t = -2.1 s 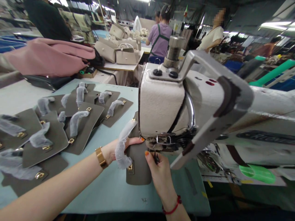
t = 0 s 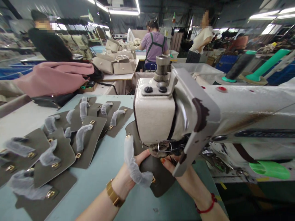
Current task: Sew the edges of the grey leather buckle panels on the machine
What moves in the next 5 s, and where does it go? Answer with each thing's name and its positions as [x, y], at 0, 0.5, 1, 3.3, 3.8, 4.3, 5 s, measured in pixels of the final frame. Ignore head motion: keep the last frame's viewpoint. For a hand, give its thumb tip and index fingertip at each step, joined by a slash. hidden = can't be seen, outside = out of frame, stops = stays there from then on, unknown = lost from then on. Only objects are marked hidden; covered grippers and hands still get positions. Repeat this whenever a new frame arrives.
grey leather buckle panel with wrapped handle: [148, 161] [145, 154] [141, 154] [136, 139] hidden hidden [122, 168]
small dark thread snips: hidden [167, 163] [168, 174] [162, 190] [163, 188] [175, 174] [163, 162]

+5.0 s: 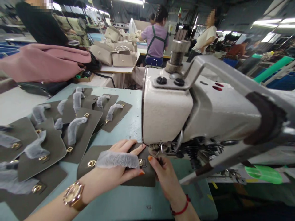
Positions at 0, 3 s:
grey leather buckle panel with wrapped handle: [118, 166] [114, 148]
small dark thread snips: [160, 161] [159, 181]
left hand: [140, 170]/[144, 146] [146, 154]/[148, 154]
right hand: [149, 156]/[147, 161] [150, 172]/[144, 186]

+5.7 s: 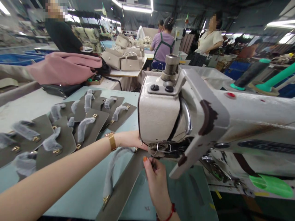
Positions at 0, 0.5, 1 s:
grey leather buckle panel with wrapped handle: [125, 183] [132, 187] [137, 189]

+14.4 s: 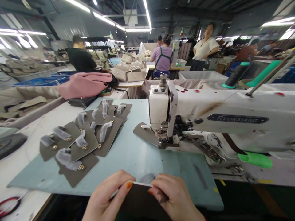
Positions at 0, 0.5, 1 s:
grey leather buckle panel with wrapped handle: [139, 201] [143, 185] [141, 173]
small dark thread snips: [162, 196] [168, 198] [156, 195]
right hand: [151, 188]/[152, 195] [160, 194]/[153, 200] [147, 190]/[143, 188]

